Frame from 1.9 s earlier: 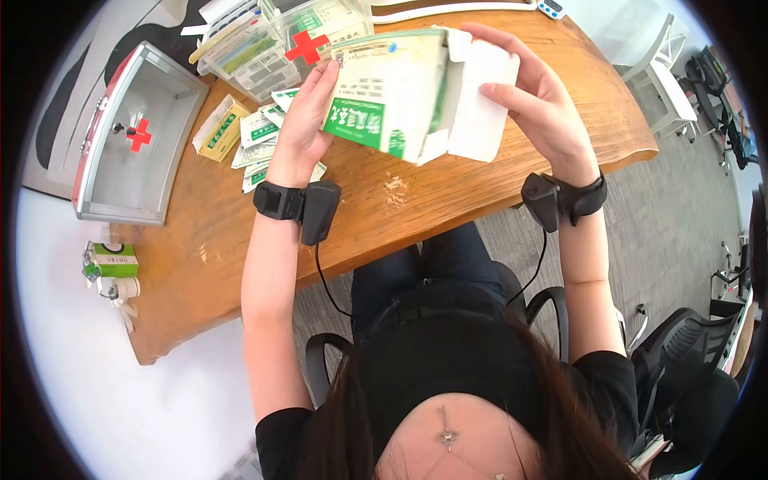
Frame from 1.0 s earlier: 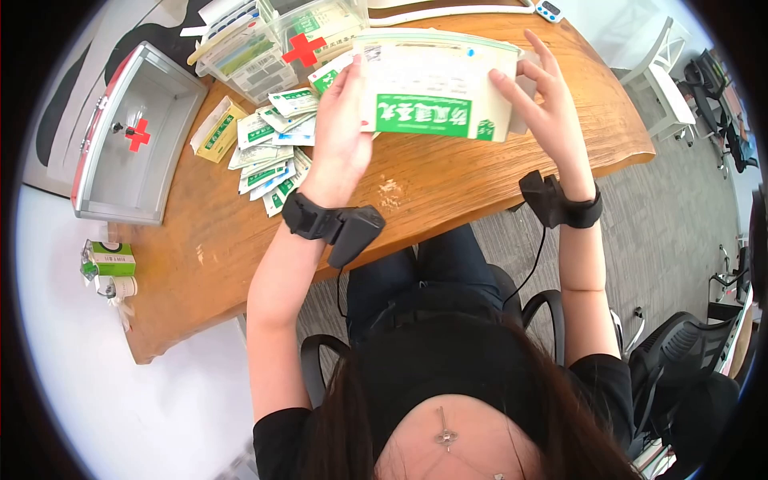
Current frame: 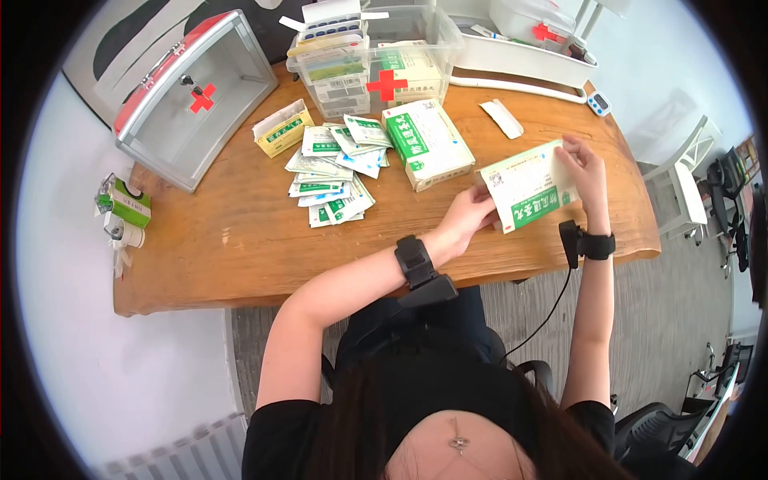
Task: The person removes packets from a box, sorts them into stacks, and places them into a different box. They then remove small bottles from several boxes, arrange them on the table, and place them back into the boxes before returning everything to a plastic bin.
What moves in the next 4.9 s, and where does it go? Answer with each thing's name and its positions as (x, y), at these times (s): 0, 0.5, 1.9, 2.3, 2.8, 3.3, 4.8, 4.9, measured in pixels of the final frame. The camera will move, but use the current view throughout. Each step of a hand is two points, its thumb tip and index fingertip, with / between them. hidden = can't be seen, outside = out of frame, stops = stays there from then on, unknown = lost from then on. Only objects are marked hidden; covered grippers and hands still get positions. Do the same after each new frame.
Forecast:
green and cream medicine box with end flap: (529, 186) (529, 189) (561, 162) (568, 138) (573, 133) (585, 136) (575, 157) (575, 157)
small bunch of green and blue medicine packets: hidden hidden (503, 176) (515, 189) (518, 180) (512, 170) (493, 169) (493, 169)
left hand: (502, 191)/(505, 188) (510, 200)/(512, 196) (515, 176)/(516, 169) (512, 179)/(504, 160) (524, 237)/(548, 205) (515, 235)/(528, 199) (312, 164)/(293, 141) (319, 166)/(304, 140)
right hand: (558, 149)/(561, 151) (562, 155)/(560, 157) (601, 133)/(602, 138) (593, 111)/(597, 107) (612, 112)/(614, 108) (637, 124)/(639, 124) (403, 177)/(425, 124) (406, 180)/(426, 127)

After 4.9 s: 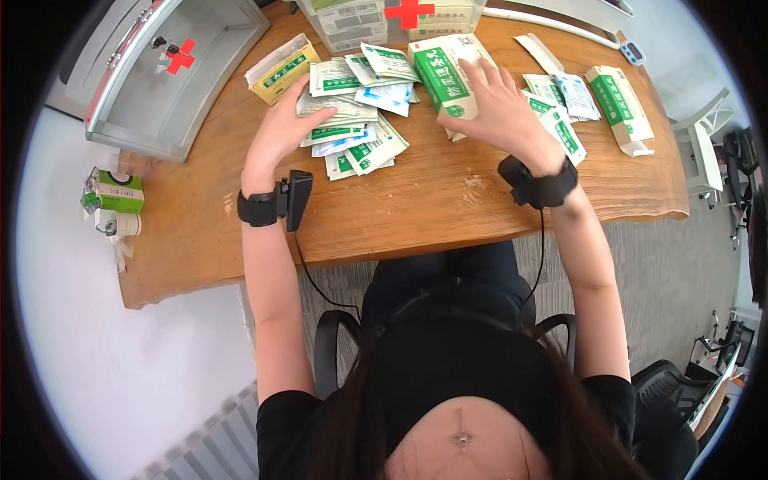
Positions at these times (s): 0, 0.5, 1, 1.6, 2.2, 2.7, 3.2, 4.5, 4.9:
green and cream open-ended medicine box: (456, 78) (481, 69) stops
green and white medicine packet: (389, 62) (382, 67) (379, 55) (548, 67) (563, 83) stops
left hand: (332, 107)/(310, 79) (336, 116)/(309, 80) (335, 115)/(320, 79) (336, 117)/(317, 91) (335, 118)/(317, 92) (335, 117)/(314, 88) (336, 111)/(322, 81) (333, 76)/(320, 70) (324, 77)/(324, 85)
right hand: (442, 119)/(462, 57) (387, 84)/(386, 52) (400, 63)/(391, 49) (562, 80)/(552, 63) (581, 98)/(562, 75) (473, 103)/(453, 66) (400, 96)/(370, 60) (370, 117)/(364, 65) (395, 83)/(384, 62)

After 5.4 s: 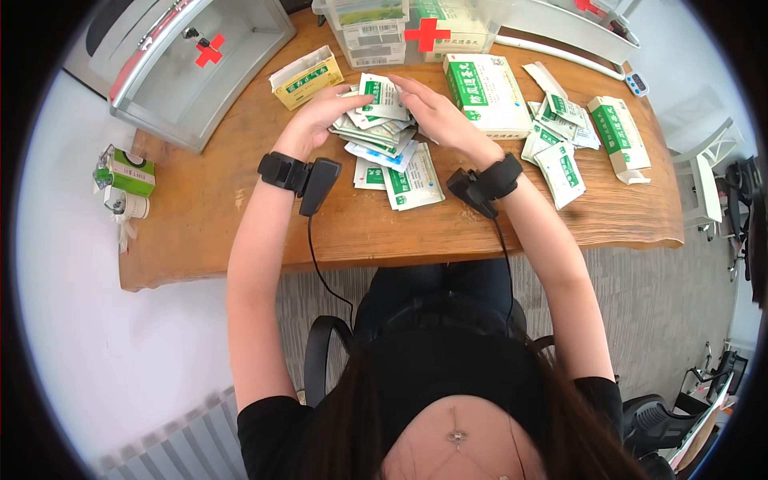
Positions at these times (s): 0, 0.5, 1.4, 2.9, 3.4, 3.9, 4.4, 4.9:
large stack of green and blue medicine packets: (379, 122) (388, 123) (412, 120) (418, 100) (423, 89) (449, 91) (434, 97) (434, 90)
left hand: (374, 96)/(370, 95) (375, 102)/(365, 86) (389, 111)/(342, 69) (414, 99)/(413, 89) (418, 88)/(393, 76) (447, 107)/(411, 71) (438, 92)/(402, 74) (432, 90)/(414, 67)
right hand: (405, 97)/(392, 79) (411, 116)/(433, 77) (418, 106)/(421, 95) (418, 96)/(434, 75) (425, 84)/(462, 56) (455, 84)/(467, 58) (442, 95)/(452, 58) (441, 95)/(475, 63)

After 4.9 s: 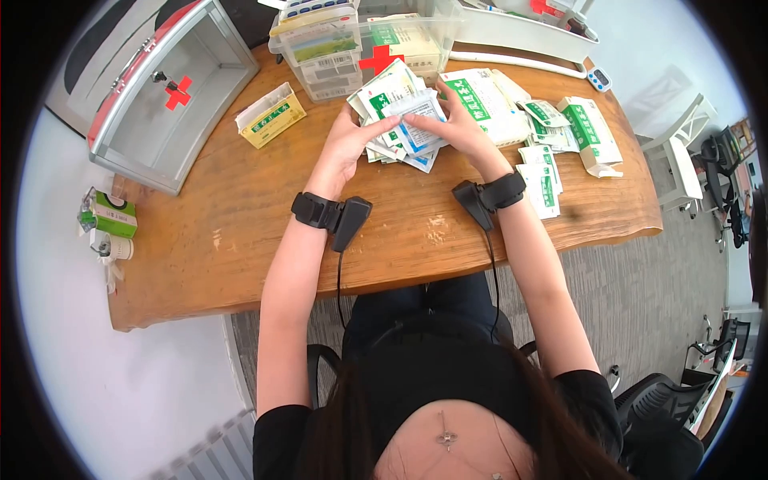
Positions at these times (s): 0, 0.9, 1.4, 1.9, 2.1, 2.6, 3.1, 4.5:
left hand: (398, 117)/(379, 95) (405, 138)/(366, 81) (399, 143)/(362, 83) (399, 162)/(369, 104) (398, 174)/(371, 112) (405, 142)/(341, 87) (401, 145)/(367, 98) (403, 154)/(372, 104)
right hand: (407, 122)/(439, 84) (409, 134)/(439, 58) (405, 144)/(442, 65) (403, 151)/(438, 73) (400, 156)/(426, 80) (396, 159)/(420, 74) (397, 148)/(425, 73) (394, 149)/(398, 80)

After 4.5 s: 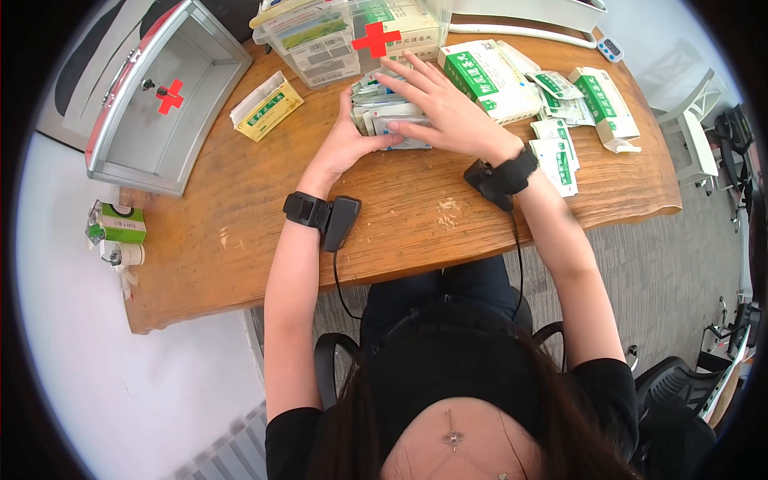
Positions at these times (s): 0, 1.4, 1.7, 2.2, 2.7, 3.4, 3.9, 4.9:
large stack of green and blue medicine packets: (390, 110) (395, 113) (396, 114) (393, 115) (395, 114) (396, 119) (397, 116) (403, 119)
right hand: (391, 131)/(388, 58) (424, 90)/(424, 79) (430, 86)/(429, 79) (411, 81)/(399, 71) (433, 86)/(431, 80) (411, 77)/(406, 66) (432, 93)/(431, 88) (413, 146)/(415, 56)

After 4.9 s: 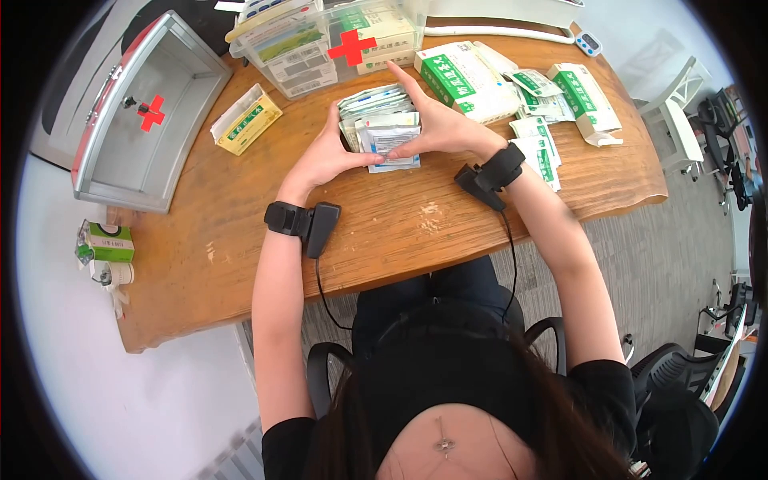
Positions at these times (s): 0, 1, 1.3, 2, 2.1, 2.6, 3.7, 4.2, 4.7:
green and cream open-ended medicine box: (468, 82) (468, 82) (468, 82) (460, 90) (447, 93) (397, 82) (417, 125) (365, 137) (372, 158)
large stack of green and blue medicine packets: (380, 126) (424, 113) (509, 97) (525, 71) (518, 72) (514, 69) (473, 51) (439, 87) (441, 92)
left hand: (383, 160)/(351, 98) (431, 142)/(409, 85) (516, 121)/(469, 74) (456, 83)/(414, 65) (440, 88)/(407, 72) (371, 118)/(348, 69) (397, 126)/(380, 75) (315, 98)/(312, 95) (330, 111)/(316, 99)
right hand: (391, 152)/(390, 62) (427, 130)/(429, 69) (507, 110)/(492, 84) (534, 75)/(522, 63) (527, 79)/(514, 65) (527, 80)/(509, 59) (495, 57)/(472, 33) (446, 78)/(434, 81) (435, 89)/(453, 79)

